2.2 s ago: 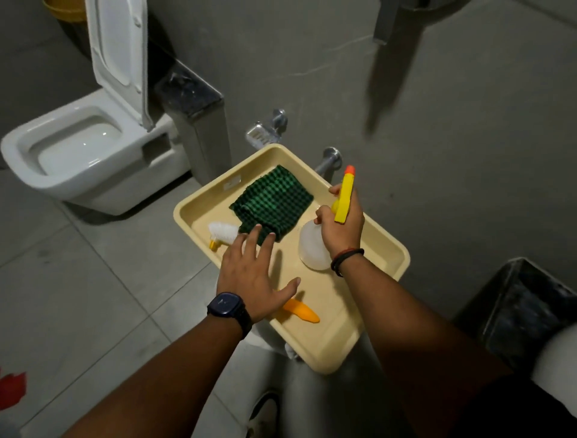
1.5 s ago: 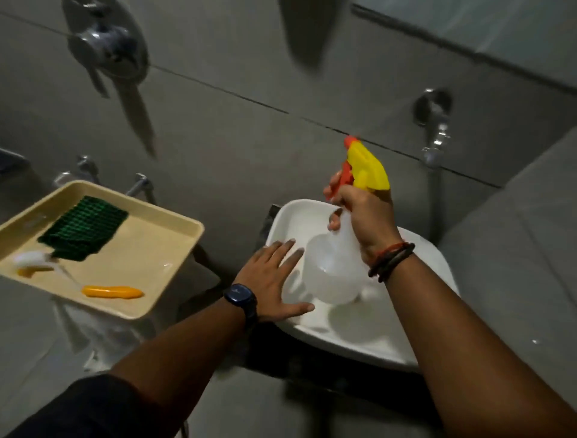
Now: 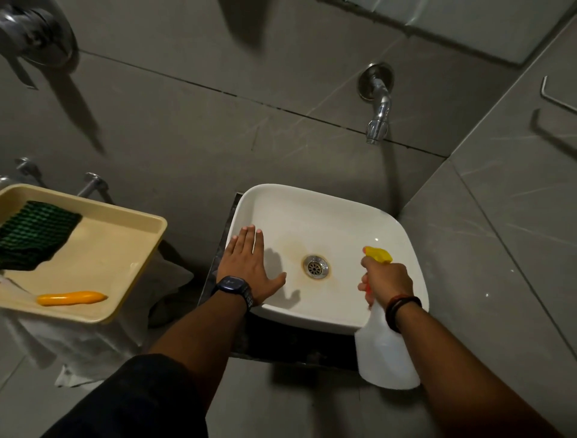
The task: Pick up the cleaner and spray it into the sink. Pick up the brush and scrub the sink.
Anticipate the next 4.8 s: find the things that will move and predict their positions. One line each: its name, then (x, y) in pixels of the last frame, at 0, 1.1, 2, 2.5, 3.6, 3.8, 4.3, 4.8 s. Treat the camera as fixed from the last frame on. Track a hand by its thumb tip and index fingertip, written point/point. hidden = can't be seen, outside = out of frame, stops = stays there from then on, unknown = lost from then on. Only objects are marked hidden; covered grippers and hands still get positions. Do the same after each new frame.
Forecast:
translucent spray bottle with yellow trigger head: (384, 330) (80, 215) (93, 227) stops
white scrub brush with orange handle: (36, 297) (36, 297) (36, 297) (19, 297) (310, 213) (358, 243) (318, 245) (337, 290)
left hand: (286, 268)/(259, 225) (11, 270)/outside (21, 277)/outside (17, 277)/outside (255, 244)/(222, 215) (294, 262)/(267, 224) (273, 258)/(243, 221) (277, 269)/(254, 222)
right hand: (363, 261)/(359, 264) (66, 170)/(63, 163) (66, 223)/(93, 206) (68, 305)/(63, 298) (312, 225)/(323, 242) (363, 244)/(372, 273) (318, 245)/(329, 258) (344, 286)/(357, 306)

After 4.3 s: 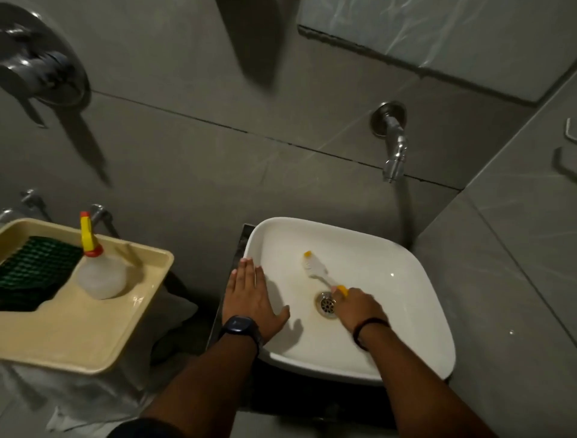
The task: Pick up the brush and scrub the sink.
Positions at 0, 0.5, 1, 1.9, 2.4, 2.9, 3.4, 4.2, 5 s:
white scrub brush with orange handle: (334, 284) (363, 345) (339, 303) (313, 310) (381, 355) (310, 307) (366, 336) (324, 326) (410, 270)
left hand: (288, 301)/(256, 259) (292, 312)/(267, 261) (289, 306)/(266, 261) (289, 307)/(267, 260) (289, 311)/(267, 262) (285, 316)/(267, 261) (290, 318)/(269, 262) (291, 301)/(268, 261) (370, 177)/(357, 178)
right hand: (335, 284)/(345, 297) (366, 334)/(380, 355) (335, 299)/(344, 308) (314, 306)/(320, 318) (377, 336)/(399, 358) (309, 302)/(313, 317) (365, 325)/(379, 346) (324, 323)/(332, 334) (398, 272)/(404, 306)

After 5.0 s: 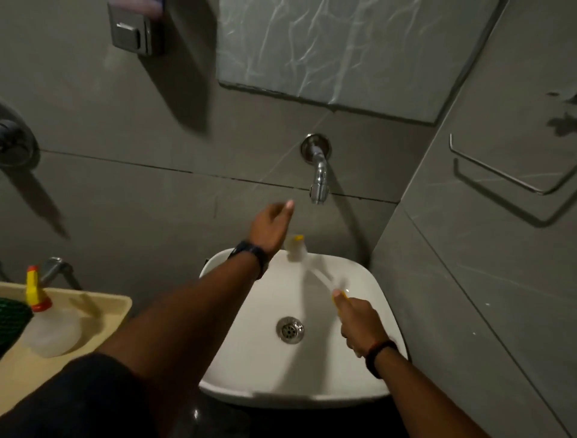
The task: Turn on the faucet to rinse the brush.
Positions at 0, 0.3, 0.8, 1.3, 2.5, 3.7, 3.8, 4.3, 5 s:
white scrub brush with orange handle: (329, 284) (343, 270) (349, 278) (347, 288) (350, 276) (349, 282) (355, 280) (363, 280) (349, 292)
left hand: (293, 203)/(288, 205) (315, 188)/(324, 194) (312, 183)/(328, 195) (332, 184)/(324, 184) (332, 184)/(320, 186) (336, 186)/(319, 189) (337, 188)/(319, 190) (336, 188)/(324, 195) (334, 192)/(320, 195)
right hand: (333, 288)/(341, 320) (351, 277)/(365, 304) (358, 284)/(369, 310) (358, 303)/(380, 326) (361, 274)/(368, 311) (349, 296)/(367, 312) (356, 291)/(373, 310) (364, 293)/(381, 312) (354, 304)/(373, 322)

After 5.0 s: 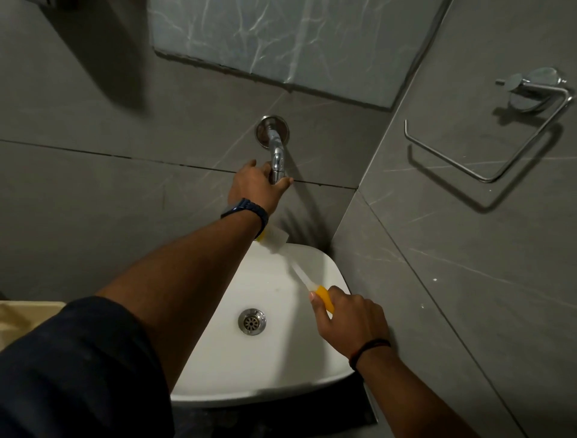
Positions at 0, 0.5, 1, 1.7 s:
white scrub brush with orange handle: (308, 282) (278, 282) outside outside
left hand: (292, 179)/(278, 182) (234, 189)/(207, 180) outside outside
right hand: (313, 294)/(332, 310) (283, 296)/(303, 316) outside outside

